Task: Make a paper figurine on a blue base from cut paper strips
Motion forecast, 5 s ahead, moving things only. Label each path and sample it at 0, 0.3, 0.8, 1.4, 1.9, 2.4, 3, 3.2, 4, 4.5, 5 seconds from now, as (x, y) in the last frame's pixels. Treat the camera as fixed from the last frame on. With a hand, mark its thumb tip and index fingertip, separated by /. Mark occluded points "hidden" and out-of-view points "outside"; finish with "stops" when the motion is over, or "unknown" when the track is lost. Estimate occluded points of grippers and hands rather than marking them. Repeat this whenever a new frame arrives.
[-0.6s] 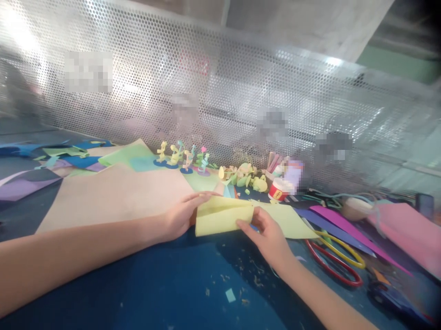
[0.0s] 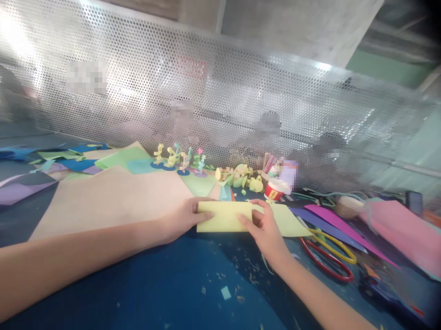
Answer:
left hand: (217, 215)/(222, 202) (217, 214)/(221, 203) (215, 210)/(218, 205) (210, 197)/(219, 204) (220, 220)/(219, 203) (212, 205)/(215, 202) (211, 204)/(213, 204) (211, 204)/(211, 206) (218, 214)/(221, 204) stops
right hand: (242, 213)/(249, 205) (245, 210)/(248, 221) (244, 212)/(254, 225) (247, 210)/(244, 216) (249, 210)/(249, 215) (246, 212)/(248, 217) (245, 211)/(249, 220) (245, 211)/(249, 221) (248, 210)/(254, 221) stops

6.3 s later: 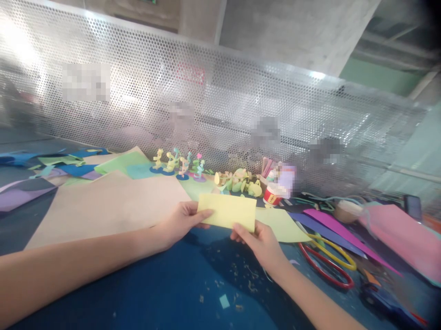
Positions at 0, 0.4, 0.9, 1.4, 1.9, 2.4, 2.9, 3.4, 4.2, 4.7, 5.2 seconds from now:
pale yellow paper sheet: (227, 212) (226, 212) (227, 212) (226, 211) (226, 205) (231, 207) (219, 199) (228, 206) (252, 202) (224, 239) (223, 234)
left hand: (214, 212)/(219, 208) (214, 212)/(219, 207) (214, 213)/(221, 209) (219, 228)/(221, 215) (220, 221)/(222, 214) (226, 224)/(228, 221) (216, 214)/(217, 208) (223, 226)/(224, 224) (214, 212)/(215, 213) (221, 222)/(220, 214) (218, 220)/(222, 216)
right hand: (235, 225)/(232, 230) (234, 224)/(233, 232) (234, 224)/(234, 233) (235, 225)/(234, 232) (233, 224)/(229, 222) (231, 222)/(230, 229) (259, 205)/(253, 214) (236, 218)/(237, 235) (260, 207)/(263, 217) (246, 213)/(242, 236) (237, 221)/(225, 219)

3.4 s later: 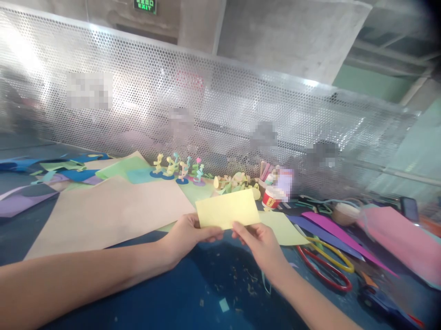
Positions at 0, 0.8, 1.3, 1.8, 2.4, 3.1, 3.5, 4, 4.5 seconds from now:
pale yellow paper sheet: (227, 210) (251, 206) (223, 243) (222, 238) (228, 241) (246, 259) (232, 251) stops
pale yellow paper offcut: (282, 228) (282, 228) (282, 228) (282, 228) (282, 228) (282, 228) (275, 225) (289, 223) (295, 223)
left hand: (222, 230)/(223, 227) (213, 216)/(214, 217) (220, 226)/(219, 218) (218, 224)/(222, 220) (207, 210)/(219, 210) (231, 247)/(233, 200) (218, 240)/(231, 225) (218, 239)/(230, 225) (217, 239)/(228, 223)
right hand: (235, 222)/(236, 239) (259, 211)/(261, 220) (244, 217)/(241, 239) (236, 225)/(224, 223) (243, 221)/(236, 215) (261, 213)/(253, 211) (285, 231)/(280, 217) (306, 214)/(299, 216) unknown

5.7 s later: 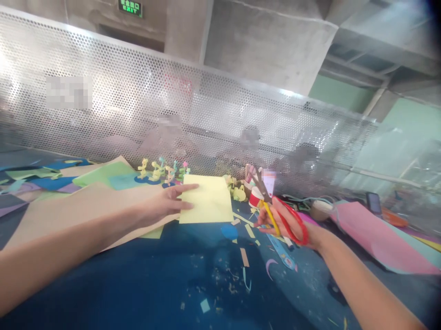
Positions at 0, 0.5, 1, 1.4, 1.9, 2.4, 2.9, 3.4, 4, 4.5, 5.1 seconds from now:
pale yellow paper sheet: (206, 199) (186, 201) (185, 213) (184, 210) (183, 212) (182, 212) (186, 224) (190, 230) (187, 229) (189, 234) (191, 238)
red and yellow scissors: (276, 210) (239, 237) (225, 243) (219, 242) (220, 240) (221, 239) (224, 248) (221, 249) (221, 246) (218, 251) (221, 251)
left hand: (195, 205)/(199, 186) (167, 200)/(186, 182) (163, 209)/(188, 191) (163, 208)/(187, 190) (160, 208)/(186, 190) (159, 207)/(184, 190) (159, 220)/(190, 198) (159, 224)/(194, 201) (160, 221)/(193, 200) (164, 223)/(195, 200) (163, 229)/(199, 202)
right hand: (267, 204)/(263, 220) (242, 228)/(242, 255) (234, 235)/(231, 264) (228, 231)/(239, 262) unknown

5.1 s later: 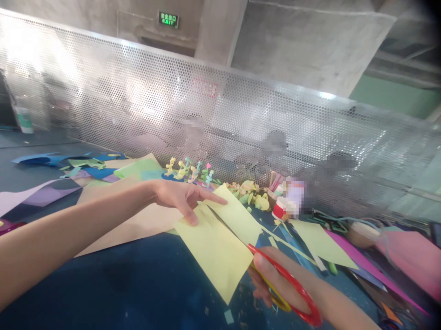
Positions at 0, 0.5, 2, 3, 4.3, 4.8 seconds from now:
pale yellow paper sheet: (220, 241) (219, 238) (210, 249) (222, 220) (225, 270) (223, 265)
red and yellow scissors: (263, 263) (261, 262) hidden (311, 264) stops
pale yellow paper half-sheet: hidden hidden (226, 221) (218, 208) stops
left hand: (195, 227)/(228, 205) (196, 226)/(226, 203) (197, 233)/(221, 211) (209, 203)/(225, 183) (233, 239)/(234, 239) (230, 233)/(229, 235)

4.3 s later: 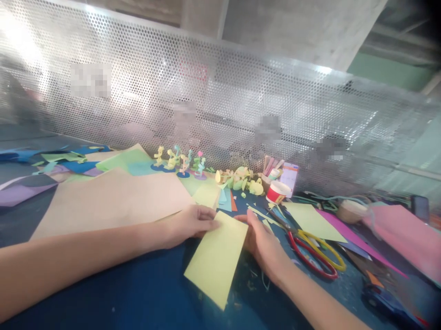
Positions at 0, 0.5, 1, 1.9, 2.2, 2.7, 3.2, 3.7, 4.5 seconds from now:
pale yellow paper sheet: (217, 257) (216, 252) (210, 257) (206, 256) (207, 255) (206, 256) (206, 257) (207, 257) (202, 266)
right hand: (244, 212)/(232, 220) (241, 217)/(233, 220) (242, 215)/(233, 221) (234, 221)/(228, 231) (238, 217)/(233, 226) (236, 221)/(236, 230) (234, 222)/(231, 230) (235, 223)/(234, 229) (228, 235)/(233, 235)

